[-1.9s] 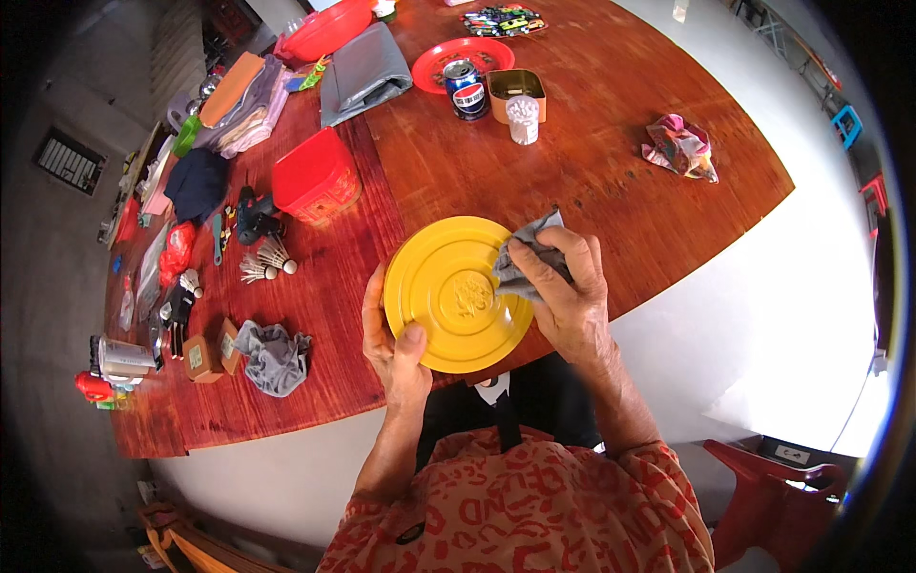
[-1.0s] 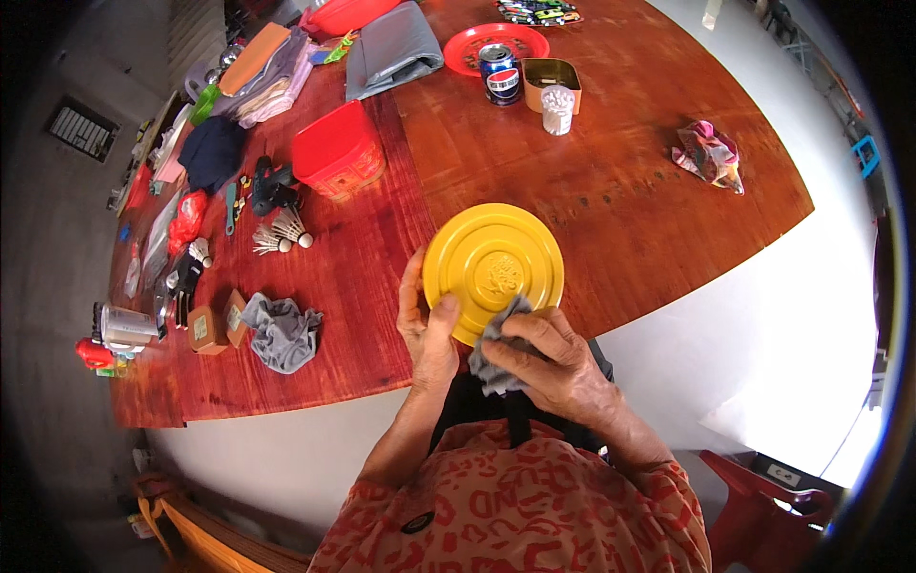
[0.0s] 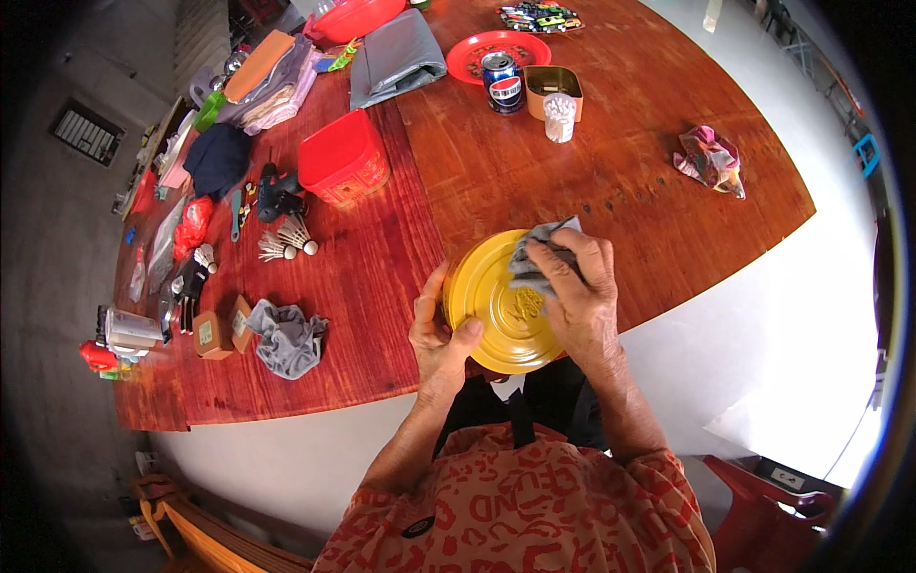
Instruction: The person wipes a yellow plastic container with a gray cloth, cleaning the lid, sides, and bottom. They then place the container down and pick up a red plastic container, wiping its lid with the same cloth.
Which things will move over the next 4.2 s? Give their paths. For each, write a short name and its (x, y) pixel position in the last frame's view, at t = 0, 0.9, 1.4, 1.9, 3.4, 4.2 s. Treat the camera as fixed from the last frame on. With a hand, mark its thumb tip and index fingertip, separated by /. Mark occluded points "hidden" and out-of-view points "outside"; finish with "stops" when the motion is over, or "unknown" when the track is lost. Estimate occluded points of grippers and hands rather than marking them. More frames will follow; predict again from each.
yellow plastic container: (512, 301) (468, 277) (482, 280) (481, 285) (478, 307) (479, 315)
gray cloth: (541, 256) (542, 323) (517, 301) (522, 281) (546, 289) (527, 326)
left hand: (481, 319)/(444, 265) (412, 289)/(438, 262) (426, 297)/(468, 266) (427, 299)/(469, 266) (405, 311)/(442, 278) (409, 321)/(451, 284)
right hand: (549, 281)/(533, 248) (530, 351)/(524, 326) (506, 325)/(506, 294) (517, 305)/(515, 269) (551, 295)/(535, 267) (520, 350)/(513, 319)

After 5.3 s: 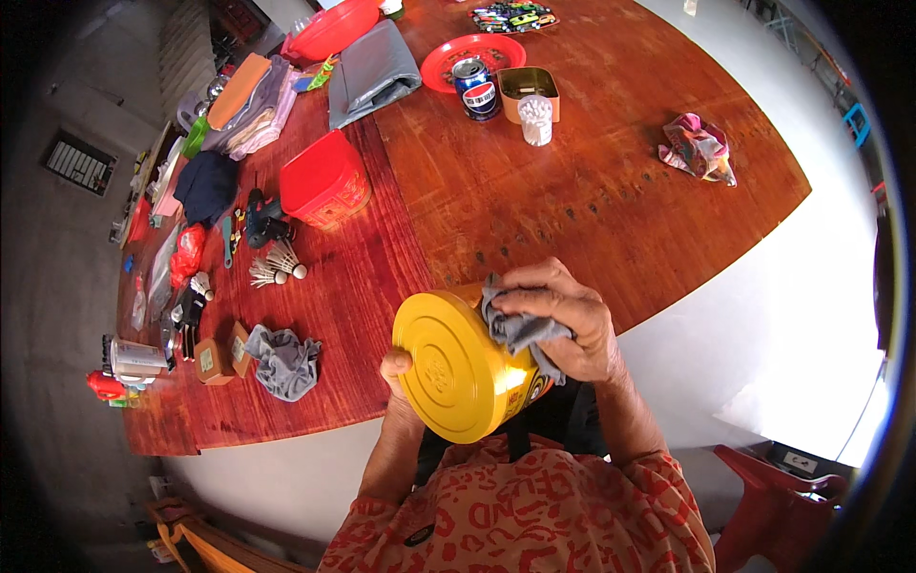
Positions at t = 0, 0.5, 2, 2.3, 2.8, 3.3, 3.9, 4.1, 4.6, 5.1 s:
yellow plastic container: (469, 362) (494, 356) (532, 348) (536, 353) (540, 348) (533, 335) (536, 328) (534, 339) (535, 330) (557, 318)
gray cloth: (521, 327) (557, 326) (577, 363) (575, 326) (568, 304) (570, 309) (517, 345) (534, 310) (518, 332) (594, 287)
left hand: (400, 358)/(452, 306) (447, 395)/(446, 295) (531, 406)/(514, 323) (533, 407)/(514, 323) (541, 397)/(505, 310) (540, 380)/(492, 299) (546, 384)/(497, 299) (548, 377)/(502, 299) (550, 379)/(495, 291) (562, 371)/(513, 293)
right hand: (526, 332)/(501, 305) (570, 324)/(544, 298) (595, 380)/(563, 355) (580, 342)/(558, 306) (577, 315)/(557, 290) (578, 322)/(563, 293) (538, 362)/(521, 331) (549, 326)/(533, 296) (538, 336)/(525, 309) (597, 304)/(584, 267)

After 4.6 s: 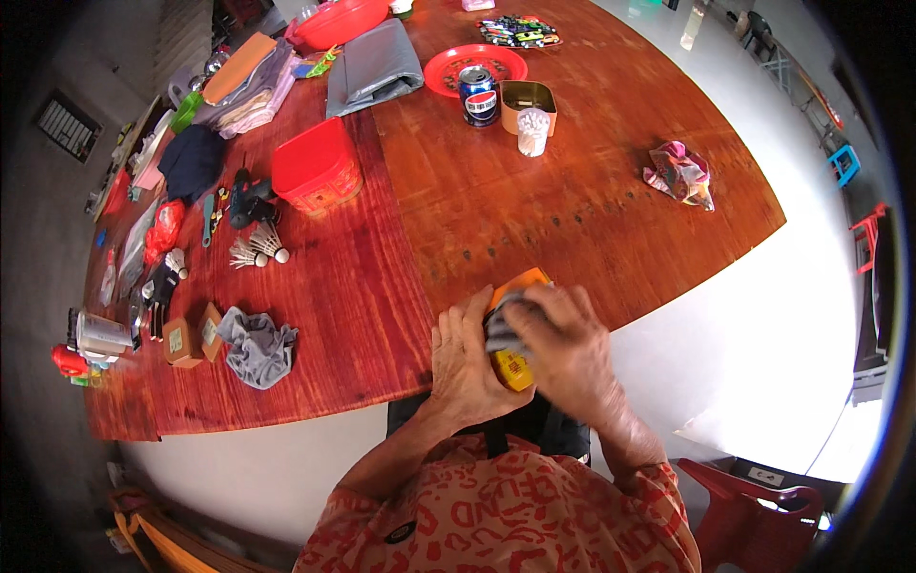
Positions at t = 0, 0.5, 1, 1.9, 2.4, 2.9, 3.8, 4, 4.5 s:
yellow plastic container: (521, 328) (542, 318) (537, 313) (522, 308) (515, 309) (514, 309) (505, 315) (506, 325) (484, 313)
gray cloth: (508, 327) (580, 290) (520, 317) (543, 319) (561, 286) (537, 330) (498, 291) (508, 279) (512, 266)
left hand: (531, 377)/(486, 287) (544, 370)/(502, 291) (543, 372)/(507, 291) (538, 368)/(481, 296) (520, 363)/(467, 297) (532, 367)/(469, 301) (530, 366)/(471, 294) (517, 371)/(462, 298) (476, 370)/(415, 280)
right hand: (526, 332)/(516, 304) (582, 307)/(572, 270) (535, 328)/(524, 298) (531, 362)/(539, 315) (565, 294)/(558, 272) (536, 359)/(530, 331) (504, 310)/(494, 287) (519, 283)/(508, 267) (516, 269)/(506, 249)

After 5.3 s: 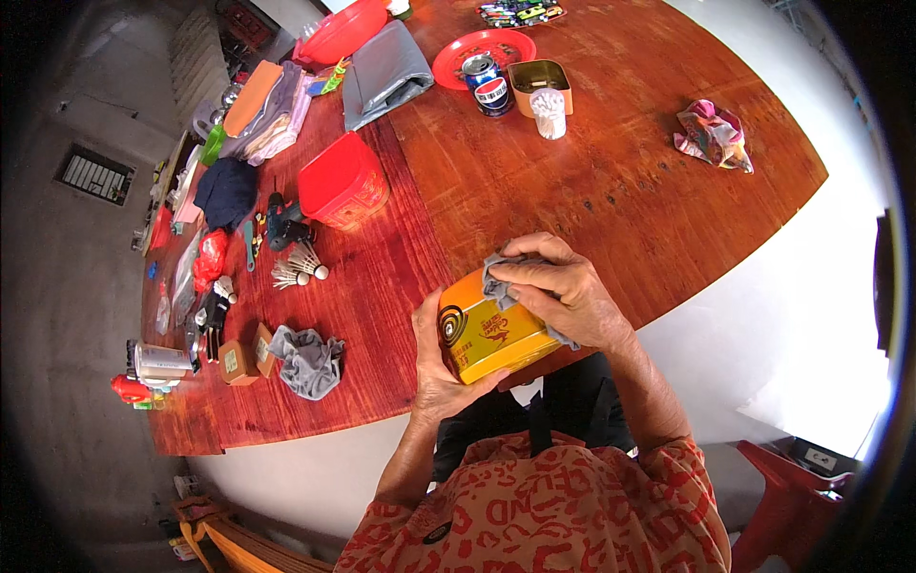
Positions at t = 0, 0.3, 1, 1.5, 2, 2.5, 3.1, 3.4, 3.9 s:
yellow plastic container: (495, 324) (494, 321) (498, 322) (489, 312) (487, 344) (484, 333) (489, 348) (490, 347) (511, 372)
gray cloth: (507, 284) (527, 284) (525, 278) (494, 320) (524, 325) (523, 294) (491, 291) (499, 317) (479, 341)
left hand: (510, 367)/(440, 290) (504, 366)/(431, 293) (512, 364)/(439, 294) (516, 358)/(440, 286) (433, 364)/(450, 293) (416, 336)/(452, 298) (426, 344)/(464, 297) (427, 344)/(469, 298) (457, 360)/(491, 298)
right hand: (516, 291)/(499, 272) (531, 287)/(514, 266) (531, 283)/(521, 262) (505, 340)/(488, 326) (536, 348)/(519, 331) (532, 302)/(517, 282) (505, 294)/(491, 273) (512, 326)/(499, 308) (491, 338)/(477, 328)

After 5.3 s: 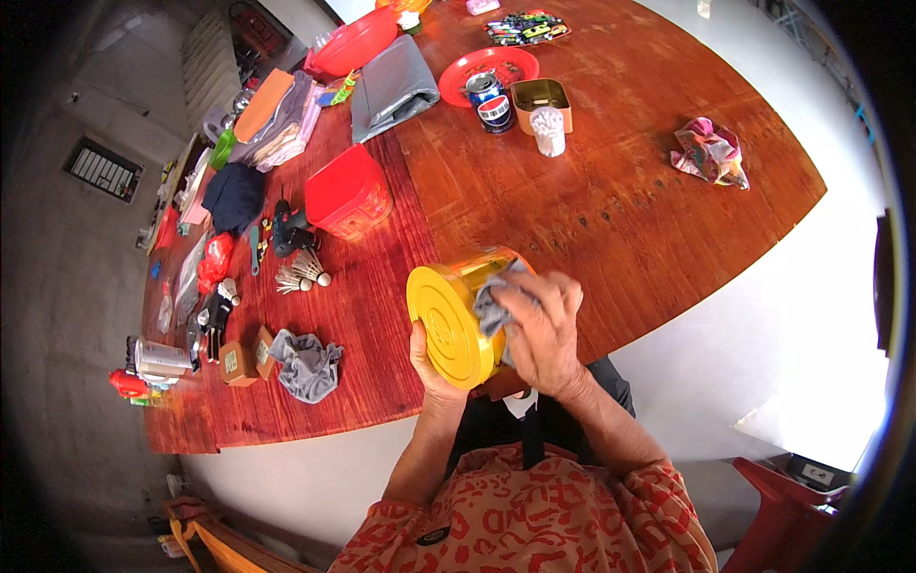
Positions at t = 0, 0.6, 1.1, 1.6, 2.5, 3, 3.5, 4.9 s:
yellow plastic container: (469, 315) (471, 299) (468, 314) (469, 299) (477, 305) (476, 297) (489, 292) (493, 307)
gray cloth: (497, 304) (527, 296) (489, 296) (500, 281) (544, 281) (536, 343) (523, 297) (550, 280)
left hand: (413, 325)/(444, 288) (411, 313)/(453, 277) (417, 322)/(456, 288) (420, 312)/(461, 279) (416, 318)/(466, 283) (415, 319)/(464, 282) (431, 312)/(479, 280) (430, 314)/(489, 287)
right hand: (504, 325)/(497, 290) (513, 326)/(540, 275) (501, 307)/(482, 268) (504, 309)/(500, 263) (545, 283)/(551, 248) (539, 341)/(547, 306) (530, 326)/(521, 283) (563, 291)/(545, 260)

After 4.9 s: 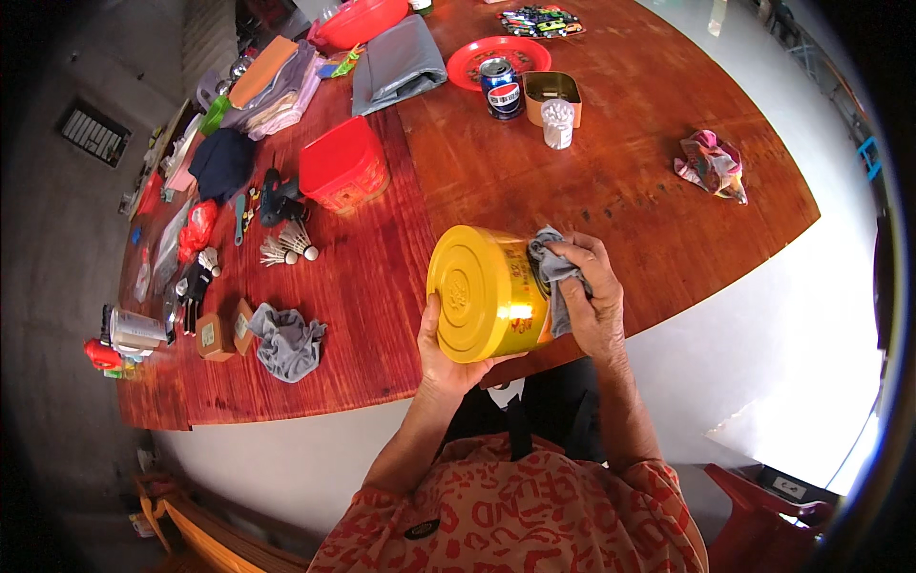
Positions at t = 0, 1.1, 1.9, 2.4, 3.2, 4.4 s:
yellow plastic container: (490, 294) (494, 298) (468, 323) (477, 322) stops
gray cloth: (552, 271) (528, 305) (483, 276) (537, 283) (532, 269) (550, 295)
left hand: (425, 296)/(486, 273) (494, 342)/(448, 249) (422, 336)/(451, 278) (410, 333)/(448, 292) (415, 334)/(452, 291) (418, 338)/(457, 291)
right hand: (564, 283)/(550, 250) (544, 320)/(524, 299) (483, 301)/(475, 261) (533, 284)/(527, 251) (524, 273)/(522, 245) (548, 285)/(549, 260)

